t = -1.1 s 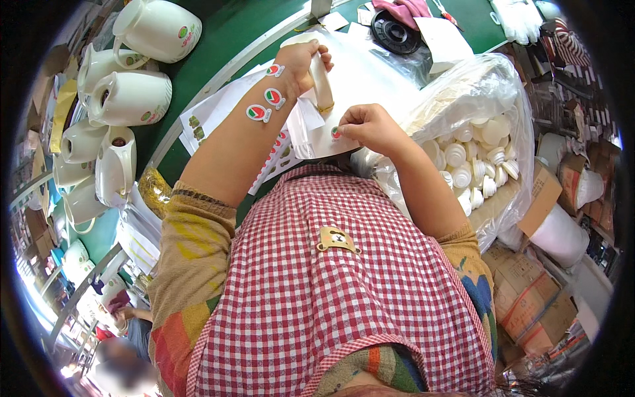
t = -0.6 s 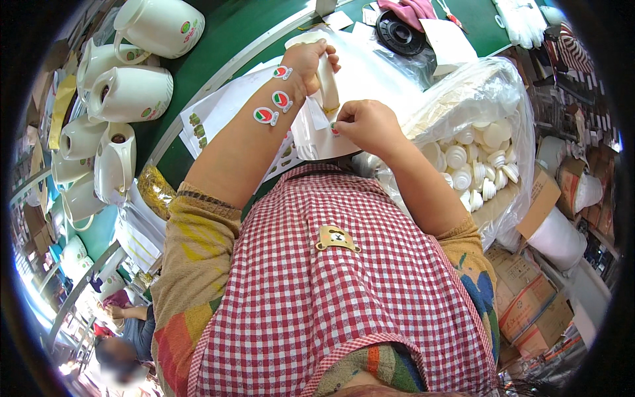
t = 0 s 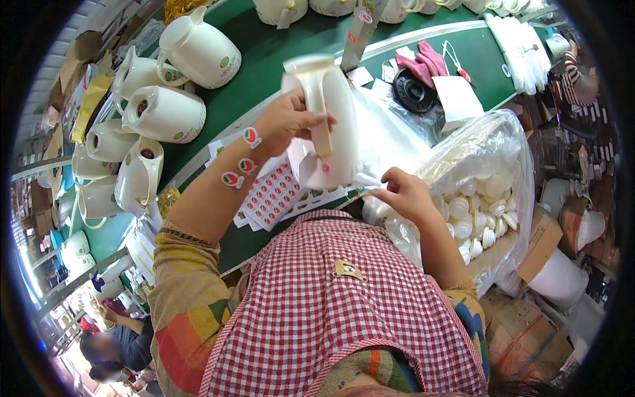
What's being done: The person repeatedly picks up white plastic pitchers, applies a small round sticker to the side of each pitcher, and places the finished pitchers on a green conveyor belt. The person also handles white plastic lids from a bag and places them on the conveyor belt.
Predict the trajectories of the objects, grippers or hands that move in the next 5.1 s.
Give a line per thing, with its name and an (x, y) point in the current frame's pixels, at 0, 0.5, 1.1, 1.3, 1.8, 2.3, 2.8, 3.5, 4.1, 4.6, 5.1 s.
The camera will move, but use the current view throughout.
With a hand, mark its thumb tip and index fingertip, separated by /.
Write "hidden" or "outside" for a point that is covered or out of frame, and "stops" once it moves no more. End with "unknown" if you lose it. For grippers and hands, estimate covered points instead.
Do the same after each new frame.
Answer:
white plastic pitcher: (322, 124) (316, 13) (320, 6) stops
white plastic pitcher: (280, 10) (280, 10) (280, 10) outside outside outside stops
white plastic pitcher: (201, 53) (201, 53) (201, 53) (201, 53) (201, 53) (201, 53) (201, 53) (201, 53) (201, 53) (201, 53) (219, 40)
round red and green sticker: (252, 137) (252, 137) (252, 137) (252, 137) (252, 137) (252, 137) (252, 137) (252, 137) (303, 138) (331, 158) (354, 175)
left hand: (324, 115)/(327, 106) (327, 42)/(325, 35) (305, 18)/(305, 7) outside outside (284, 1)/outside outside (285, 9)/(277, 0) (328, 100)/(326, 83) (312, 96)/(308, 76) (195, 46)/(191, 47)
right hand: (373, 194)/(385, 184) (376, 200)/(379, 197) (366, 198)/(370, 192) (369, 203)/(372, 197) (373, 205)/(375, 200) (377, 200)/(378, 194) (380, 189)/(382, 183) (367, 177)/(370, 171) (313, 146)/(307, 128) (299, 156)/(302, 154) (358, 179)/(359, 175)

